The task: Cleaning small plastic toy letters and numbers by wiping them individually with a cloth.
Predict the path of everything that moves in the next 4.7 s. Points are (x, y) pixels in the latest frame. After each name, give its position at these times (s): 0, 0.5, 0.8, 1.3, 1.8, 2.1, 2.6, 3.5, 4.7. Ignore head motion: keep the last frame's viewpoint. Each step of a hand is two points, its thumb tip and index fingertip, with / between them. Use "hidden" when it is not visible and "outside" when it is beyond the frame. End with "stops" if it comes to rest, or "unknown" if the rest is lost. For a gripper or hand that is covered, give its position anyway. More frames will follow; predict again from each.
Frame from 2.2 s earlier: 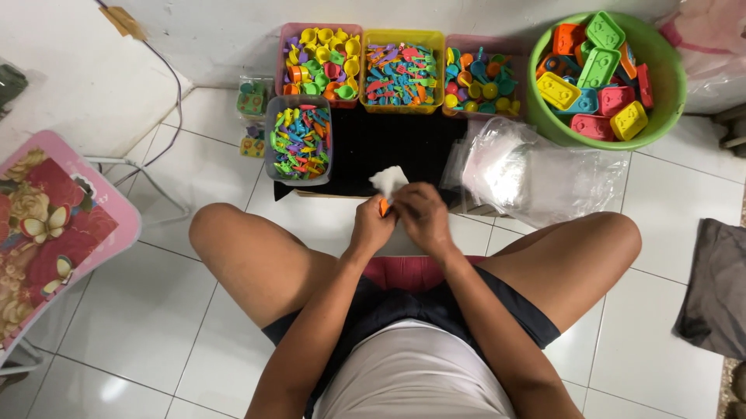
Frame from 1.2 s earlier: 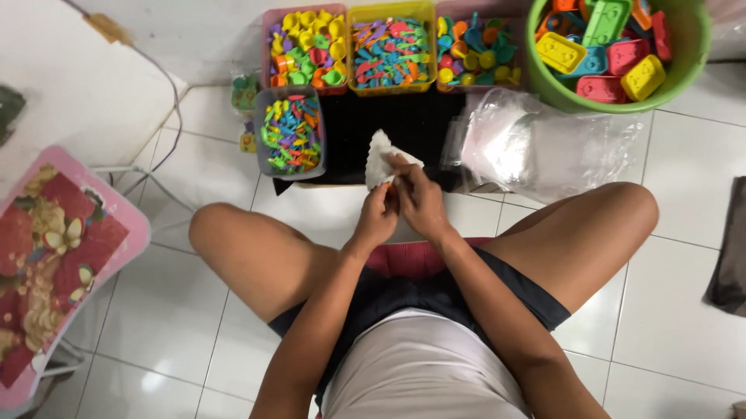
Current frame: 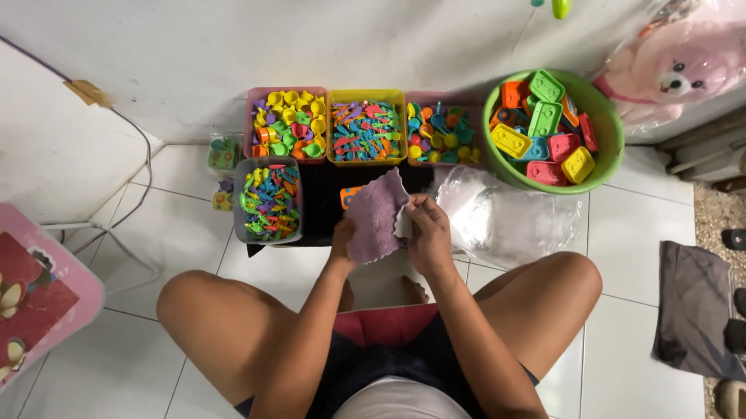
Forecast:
purple and white cloth: (377, 216) (346, 229) (339, 241) (355, 242) (359, 237) (364, 262) (369, 266) (364, 256) (360, 257)
left hand: (359, 224)/(371, 216) (323, 230)/(332, 220) (346, 267)/(331, 242) (327, 246)/(337, 239) (365, 234)/(361, 232) (361, 260)/(368, 250) (361, 263)/(368, 248) (369, 263)/(368, 241) (349, 239)/(355, 256)
right hand: (409, 203)/(406, 202) (414, 146)/(413, 140) (414, 147)/(415, 146) (427, 132)/(426, 128) (379, 237)/(376, 232) (383, 257)/(379, 251) (385, 255)/(381, 252) (383, 252)/(381, 251) (378, 257)/(375, 255)

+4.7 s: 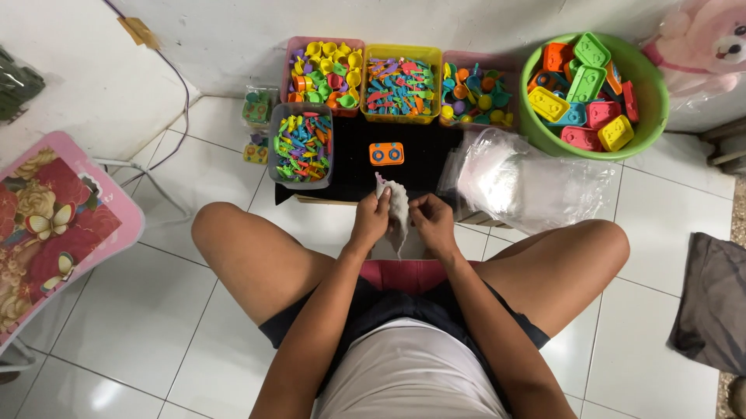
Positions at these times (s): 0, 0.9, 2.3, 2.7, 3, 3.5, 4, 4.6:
purple and white cloth: (396, 207) (398, 200) (412, 195) (410, 193) (396, 206) (408, 213) (394, 190) (402, 199)
left hand: (387, 188)/(391, 206) (391, 210)/(398, 192) (402, 198)/(404, 189) (402, 198)/(401, 194) (399, 193)/(398, 193) (402, 221)/(412, 201) (352, 182)/(385, 176) (408, 202)/(403, 211)

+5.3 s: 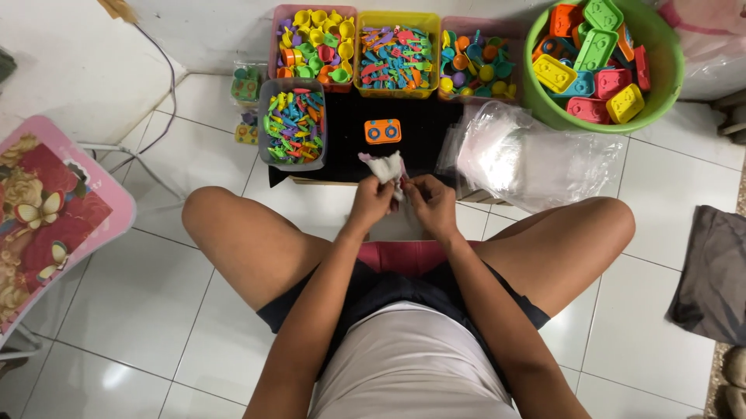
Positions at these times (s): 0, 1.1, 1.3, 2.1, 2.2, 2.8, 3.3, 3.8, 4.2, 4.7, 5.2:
purple and white cloth: (386, 171) (389, 171) (385, 164) (395, 159) (398, 159) (381, 161) (388, 175) (379, 163) (364, 144) (355, 150) (366, 156)
small red toy pan: (404, 179) hidden hidden (395, 166) (398, 165) (396, 154) (401, 139) (405, 128) stops
left hand: (394, 184)/(394, 195) (385, 172)/(391, 163) (392, 184)/(398, 169) (397, 168)/(401, 177) (401, 167)/(400, 180) (391, 165)/(389, 176) (382, 187)/(385, 169) (378, 156)/(380, 144) (360, 144)/(365, 143) (351, 155)/(359, 156) (353, 150)/(363, 162)
right hand: (408, 186)/(407, 186) (405, 178)/(399, 177) (409, 176)/(401, 175) (402, 186)/(399, 186) (402, 187)/(399, 186) (406, 169)/(406, 169) (407, 141)/(404, 140) (416, 127)/(417, 126) (405, 75)/(401, 65) (393, 80)/(393, 67) (394, 66)/(390, 59)

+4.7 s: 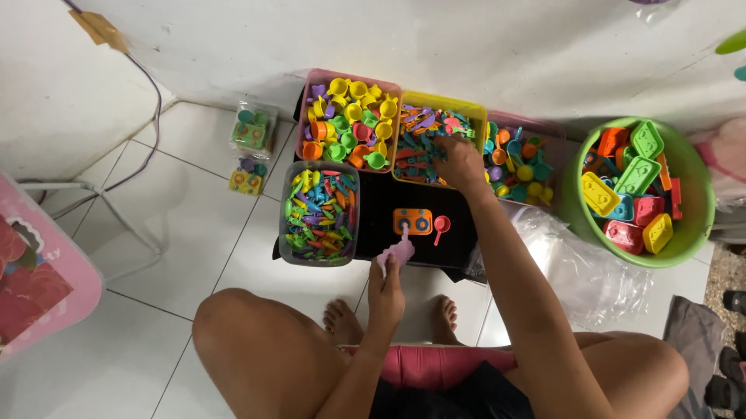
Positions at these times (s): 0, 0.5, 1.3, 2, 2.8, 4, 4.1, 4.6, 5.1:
purple and white cloth: (396, 253) (408, 261) (400, 262) (423, 287) (422, 308) (427, 303) (430, 301) (433, 308) (438, 299)
teal toy utensil set: hidden (430, 141) (435, 206) (441, 292) (451, 291) (452, 290) (453, 290) (455, 289) (439, 325)
left hand: (393, 262)/(398, 257) (398, 259)/(401, 261) (378, 251)/(390, 246) (419, 295)/(417, 291) (392, 289)/(418, 292) (441, 311)/(431, 297) (439, 309)/(433, 312) (432, 309)/(414, 294) (448, 313)/(436, 295)
right hand: (434, 162)/(436, 147) (439, 150)/(436, 141) (441, 232)/(435, 232) (422, 304)/(430, 302) (450, 306)/(456, 300) (449, 310)/(453, 303) (449, 310)/(453, 303) (461, 298)/(459, 297) (453, 314)/(451, 314)

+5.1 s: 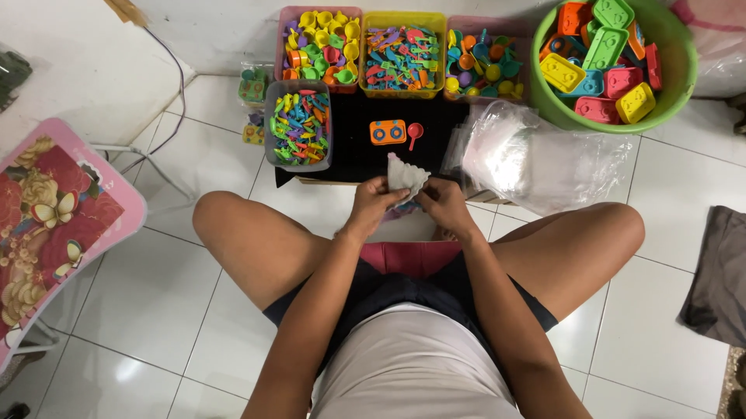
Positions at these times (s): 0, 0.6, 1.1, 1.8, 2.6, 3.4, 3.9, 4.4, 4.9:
purple and white cloth: (403, 183) (402, 190) (400, 179) (403, 182) (403, 187) (387, 180) (390, 184) (403, 187) (401, 192)
teal toy utensil set: (408, 206) (406, 208) (405, 202) (410, 205) (417, 203) (411, 196) (416, 194) (417, 206) (417, 210)
left hand: (412, 192)/(403, 181) (408, 192)/(404, 184) (409, 188)/(394, 183) (410, 191)/(405, 185) (408, 185)/(408, 178) (373, 161)/(389, 158) (382, 169)/(387, 172) (399, 174)/(409, 176) (413, 191)/(406, 188)

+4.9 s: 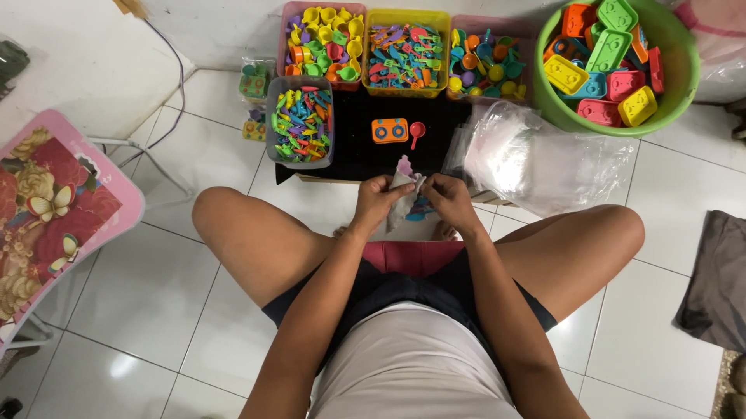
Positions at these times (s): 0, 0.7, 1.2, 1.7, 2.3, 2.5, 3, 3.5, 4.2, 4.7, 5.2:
purple and white cloth: (402, 189) (400, 189) (403, 183) (406, 188) (401, 186) (403, 193) (412, 191) (412, 177) (411, 186) (415, 183) (400, 182)
teal toy utensil set: (418, 207) (421, 204) (417, 207) (442, 167) (428, 183) (416, 201) (425, 195) (429, 185) (426, 195) (426, 188) (415, 182)
left hand: (415, 188)/(407, 184) (410, 190)/(404, 188) (431, 197)/(395, 156) (399, 188)/(399, 177) (408, 181)/(408, 182) (420, 190)/(417, 196) (403, 194)/(404, 177) (389, 173)/(400, 173) (417, 188)/(414, 186) (404, 171)/(409, 172) (408, 188)/(404, 179)
right hand: (423, 187)/(423, 197) (427, 184)/(425, 192) (425, 177)/(422, 184) (456, 155)/(452, 162) (411, 181)/(415, 164) (418, 185)/(421, 179) (426, 179)/(428, 178) (433, 168)/(435, 169) (427, 173)/(428, 174) (432, 167)/(433, 170) (417, 188)/(422, 171)

